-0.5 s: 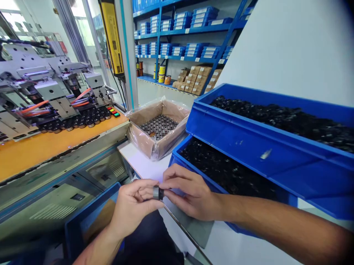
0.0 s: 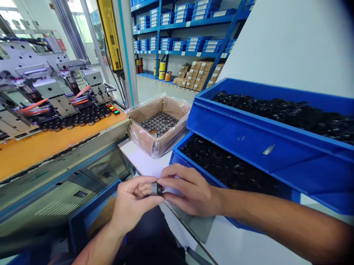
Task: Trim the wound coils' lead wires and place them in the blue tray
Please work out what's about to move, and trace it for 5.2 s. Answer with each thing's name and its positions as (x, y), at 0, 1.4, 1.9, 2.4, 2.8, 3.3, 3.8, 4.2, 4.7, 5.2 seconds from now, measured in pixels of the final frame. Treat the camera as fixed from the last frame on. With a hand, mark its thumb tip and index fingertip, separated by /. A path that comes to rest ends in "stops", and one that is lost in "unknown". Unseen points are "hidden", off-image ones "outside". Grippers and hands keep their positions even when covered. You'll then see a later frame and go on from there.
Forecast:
silver metal stator core: (154, 189) (144, 192) (134, 186) (135, 183) (152, 190) (157, 181) (163, 177) (162, 187) (160, 185) (154, 178)
black plastic end cap: (160, 190) (139, 193) (130, 187) hidden hidden hidden hidden hidden hidden hidden
black plastic end cap: hidden hidden hidden (195, 132) (157, 191) (163, 181) (168, 176) (163, 182) (158, 180) (154, 174)
left hand: (164, 201)/(158, 180) (149, 198)/(144, 190) (146, 196)/(139, 179) (145, 195)/(139, 174) (164, 204)/(157, 181) (168, 193)/(161, 171) (173, 185)/(163, 167) (160, 192)/(162, 181) (154, 187)/(157, 167) (147, 177)/(149, 168)
right hand: (165, 191)/(159, 185) (205, 134)/(199, 125) unknown

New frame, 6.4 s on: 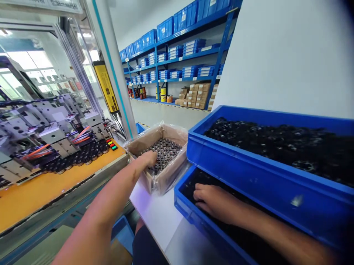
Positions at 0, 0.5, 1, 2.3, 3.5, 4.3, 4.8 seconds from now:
left hand: (159, 162)/(158, 158) (164, 160)/(162, 156) (164, 161)/(162, 157) outside outside/(147, 261) outside outside/(110, 258)
right hand: (199, 201)/(200, 207) (202, 203)/(202, 211) (199, 200)/(204, 214) outside outside (183, 226)/(177, 225) unknown

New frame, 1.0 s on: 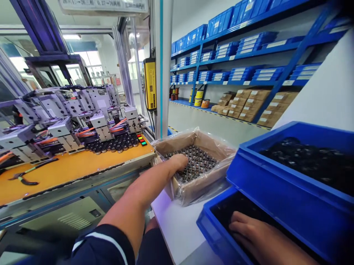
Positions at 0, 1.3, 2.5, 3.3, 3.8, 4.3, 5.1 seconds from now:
silver metal stator core: hidden outside outside outside (136, 252) (135, 247) outside
black plastic end cap: hidden outside outside outside (132, 249) hidden hidden
black plastic end cap: hidden hidden hidden hidden hidden (255, 216) outside
left hand: (193, 169)/(191, 163) outside outside/(172, 264) outside (140, 264)/(135, 241) outside/(140, 238) outside
right hand: (235, 228)/(238, 246) outside outside (222, 251)/(216, 247) unknown

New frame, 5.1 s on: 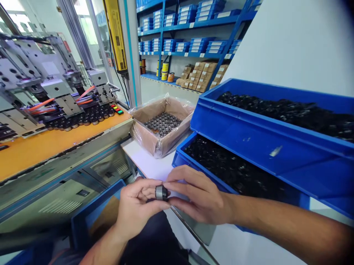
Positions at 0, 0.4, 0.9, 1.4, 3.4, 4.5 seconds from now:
silver metal stator core: (159, 193) (164, 198) (166, 196) (166, 192) hidden hidden
left hand: (171, 209)/(162, 184) (178, 210)/(164, 191) (169, 202)/(168, 186) (163, 197)/(163, 179) unknown
right hand: (172, 199)/(165, 189) (174, 208)/(166, 193) (172, 201)/(167, 193) (174, 195)/(166, 187) unknown

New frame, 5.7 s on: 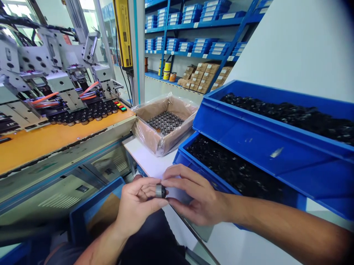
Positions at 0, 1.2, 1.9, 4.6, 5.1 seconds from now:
silver metal stator core: (159, 191) (158, 193) (159, 194) (123, 182) (137, 185)
black plastic end cap: (164, 191) (164, 194) (164, 195) (119, 184) hidden
left hand: (168, 205)/(161, 181) (168, 208)/(162, 184) (168, 208)/(162, 184) (131, 189)/(127, 175) (146, 194)/(140, 177)

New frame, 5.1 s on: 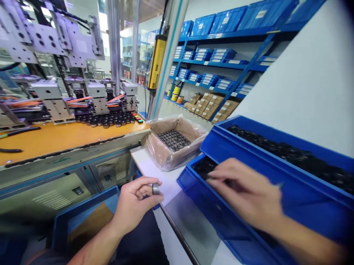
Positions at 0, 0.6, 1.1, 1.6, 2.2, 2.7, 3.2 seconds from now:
silver metal stator core: (155, 189) (175, 198) (176, 198) (176, 199) (182, 205) (185, 202) (184, 202)
left hand: (163, 199)/(159, 183) (181, 210)/(179, 189) (182, 213)/(181, 190) (181, 213)/(179, 192) (179, 212)/(183, 199) (180, 202)/(181, 189) (177, 207)/(185, 197)
right hand: (212, 174)/(212, 174) (188, 206)/(187, 205) (188, 204)/(186, 199) (189, 207)/(184, 200) (193, 208)/(186, 199) (190, 203)/(187, 194) (192, 206)/(186, 198)

